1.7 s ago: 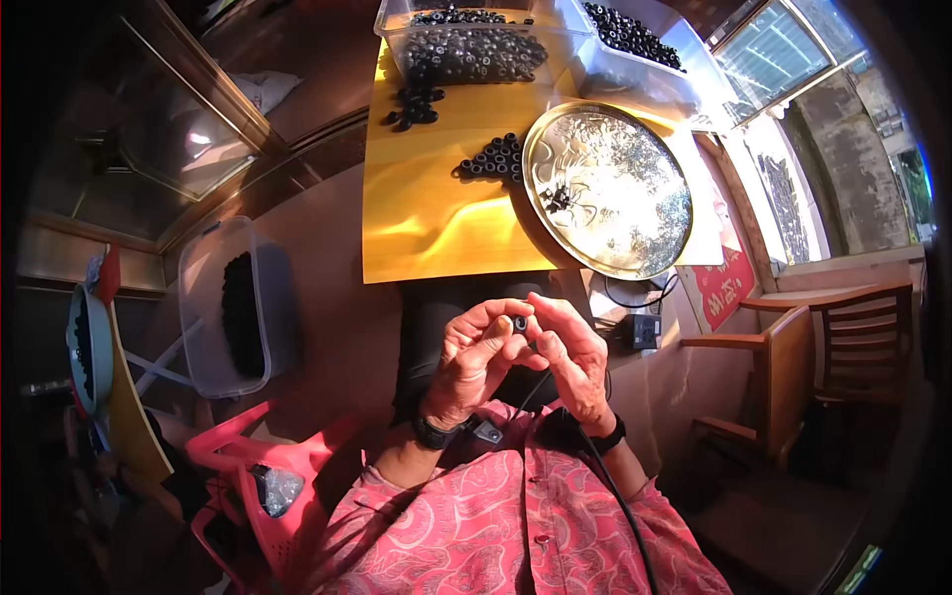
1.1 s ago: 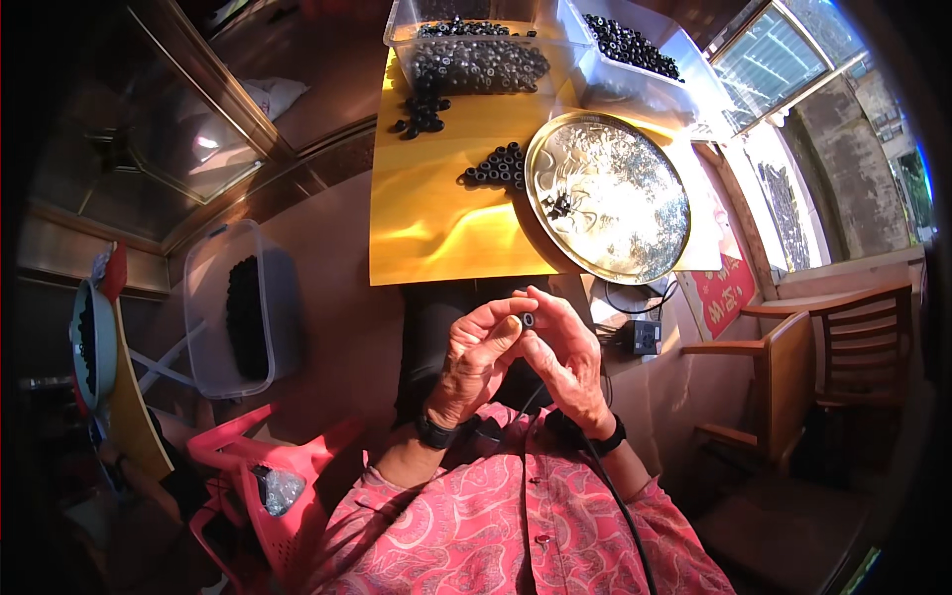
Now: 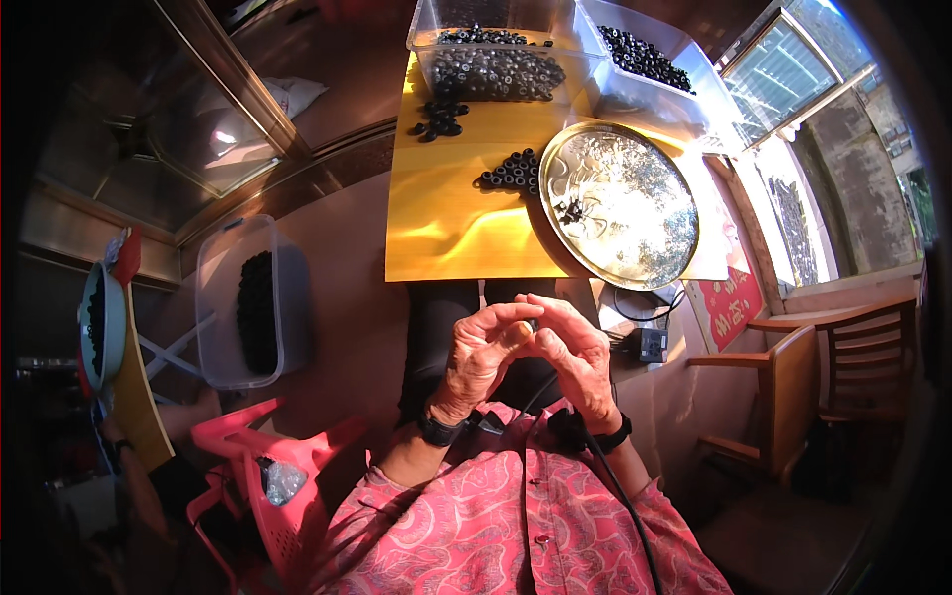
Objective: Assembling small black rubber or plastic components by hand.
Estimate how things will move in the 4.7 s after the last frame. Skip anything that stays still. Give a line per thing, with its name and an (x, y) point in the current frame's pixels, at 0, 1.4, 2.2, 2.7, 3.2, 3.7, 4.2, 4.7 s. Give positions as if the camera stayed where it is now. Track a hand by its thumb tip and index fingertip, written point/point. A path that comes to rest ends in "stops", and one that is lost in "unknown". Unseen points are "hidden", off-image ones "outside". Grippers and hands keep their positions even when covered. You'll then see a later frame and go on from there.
small black ring component: (531, 324) (540, 342) (539, 336) (537, 335) (532, 339) (532, 345) (523, 335) (529, 344)
left hand: (521, 330)/(534, 311) (529, 336)/(533, 328) (528, 332)/(532, 323) (530, 342)/(536, 322) (526, 342)/(532, 329) (521, 342)/(527, 315) (521, 346)/(524, 304) (529, 366)/(545, 322)
right hand: (538, 337)/(535, 295) (542, 361)/(544, 323) (541, 351)/(548, 330) (544, 344)/(546, 332) (537, 350)/(552, 338) (533, 357)/(542, 317) (523, 362)/(535, 326) (520, 361)/(536, 340)

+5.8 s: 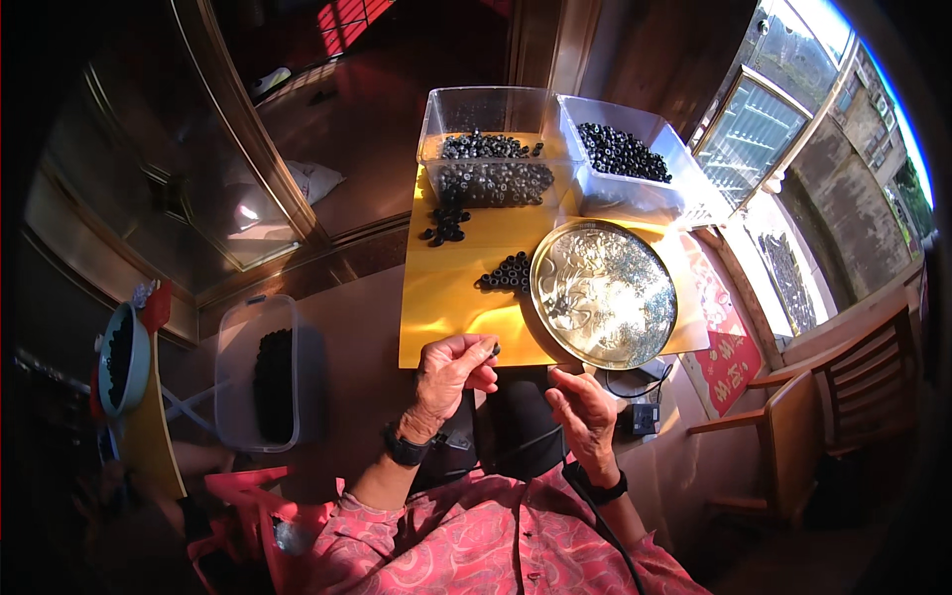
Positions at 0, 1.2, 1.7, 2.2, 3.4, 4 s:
left hand: (485, 342)/(496, 341) (490, 351)/(491, 344) (503, 355)/(501, 348) (528, 349)/(526, 345) (562, 366)/(565, 348) (570, 366)/(569, 358)
right hand: (548, 397)/(555, 373) (583, 362)/(590, 346) (570, 362)/(573, 353) (568, 362)/(580, 351) (583, 369)/(589, 357) (583, 373)/(585, 363)

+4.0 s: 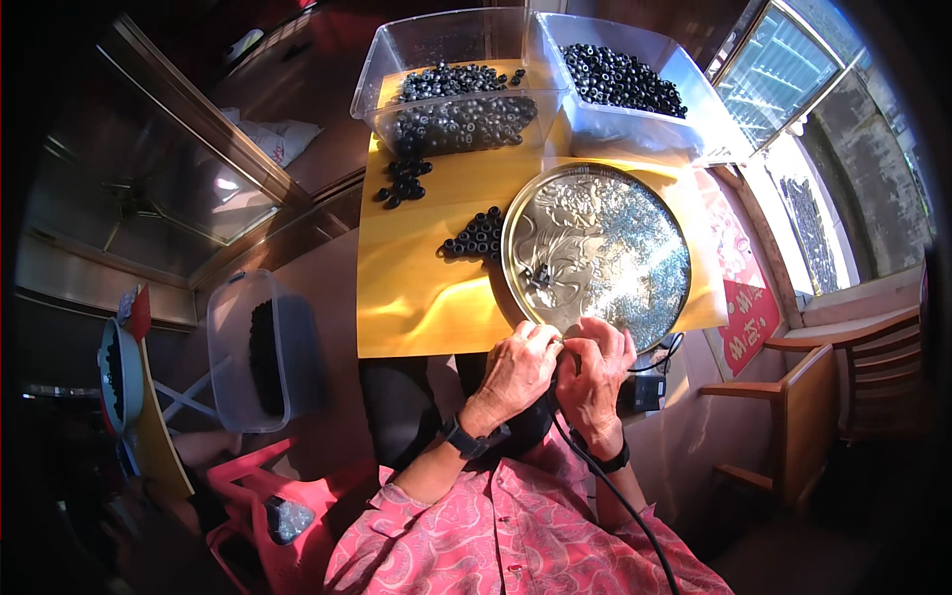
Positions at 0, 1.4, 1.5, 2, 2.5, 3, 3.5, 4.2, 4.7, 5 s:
small black ring component: hidden hidden hidden hidden (469, 264) (481, 310) (500, 352) (503, 364) (502, 374) (493, 386)
left hand: (556, 347)/(555, 337) (531, 332)/(542, 338) (533, 334)/(543, 343) (456, 267)/(455, 244) (460, 271)/(463, 256) (484, 321)/(480, 308) (484, 352)/(495, 339) (490, 363)/(501, 352) (488, 372)/(504, 362) (482, 382)/(495, 370)
right hand: (572, 355)/(573, 345) (545, 346)/(550, 333) (545, 345)/(549, 334) (542, 351)/(543, 341) (544, 346)/(546, 337) (539, 353)/(542, 343) (521, 369)/(523, 354) (511, 377)/(511, 366) (513, 381)/(517, 373) (501, 387)/(508, 385)

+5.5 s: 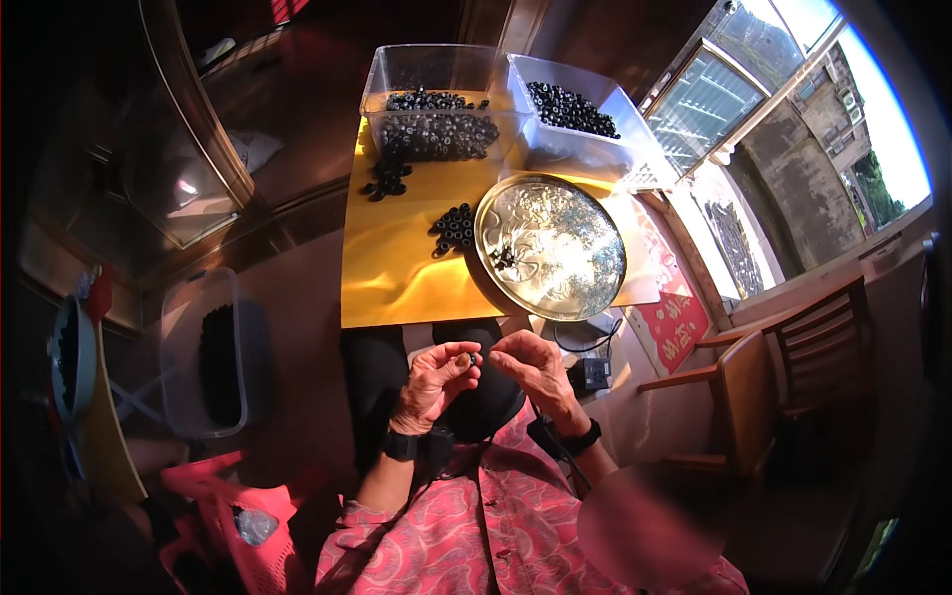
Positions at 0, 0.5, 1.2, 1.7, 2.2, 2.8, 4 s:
left hand: (463, 358)/(474, 347) (453, 351)/(465, 343) (440, 350)/(451, 341) (441, 355)/(450, 347) (437, 368)/(447, 355) (442, 367)/(451, 354) (454, 398)/(460, 390)
right hand: (495, 355)/(496, 353) (526, 338)/(529, 333) (476, 312)/(474, 306) (468, 321)/(459, 316) (467, 319)/(458, 303) (464, 318)/(456, 295) (506, 340)/(503, 334)

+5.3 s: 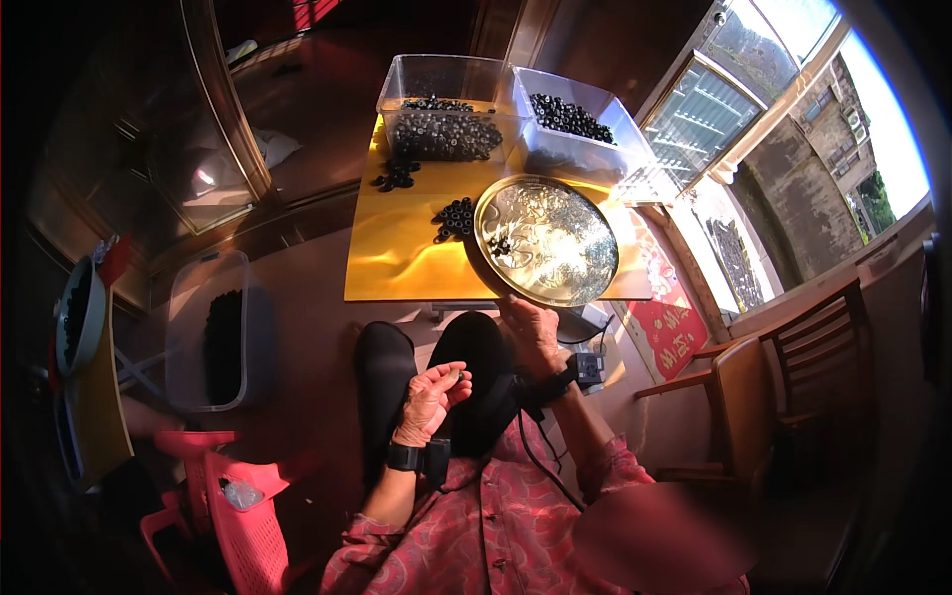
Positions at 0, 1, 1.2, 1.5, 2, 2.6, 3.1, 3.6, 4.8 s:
low stand with black electronic boxes: (580, 351) (580, 351) (580, 351) (580, 351) (580, 351) (575, 368) (584, 380) (588, 389) (566, 345)
left hand: (451, 373)/(460, 366) (450, 349)/(457, 343) (456, 349)/(464, 344) (496, 336)/(505, 334) (528, 325)/(529, 321) (528, 324)/(532, 322) (536, 342)/(538, 344) (540, 354)/(539, 359) (485, 318)/(502, 315)
right hand: (505, 307)/(506, 305) (509, 306)/(503, 300) (510, 305)/(504, 300) (529, 323)/(523, 313) (629, 367)/(635, 358) (609, 371)/(619, 352) (629, 398)/(630, 376) (633, 410)/(634, 391) (619, 322)/(620, 308)

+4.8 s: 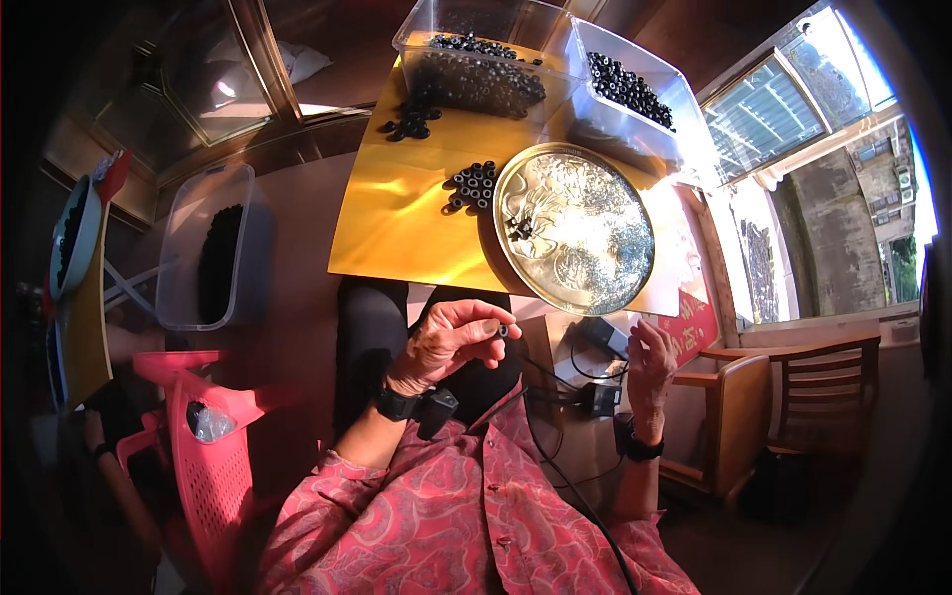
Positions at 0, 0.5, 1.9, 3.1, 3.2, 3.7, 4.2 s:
small black ring component: (503, 330) (480, 322) (469, 321) (462, 315) stops
left hand: (492, 322)/(511, 320) (465, 316)/(485, 308) (455, 323)/(472, 307) (449, 314)/(463, 305) stops
right hand: (635, 340)/(640, 324) (564, 329)/(562, 316) (563, 291)/(563, 288) (560, 293)/(560, 289) (576, 297)/(575, 290) (565, 293)/(562, 289) (530, 248)/(528, 238)

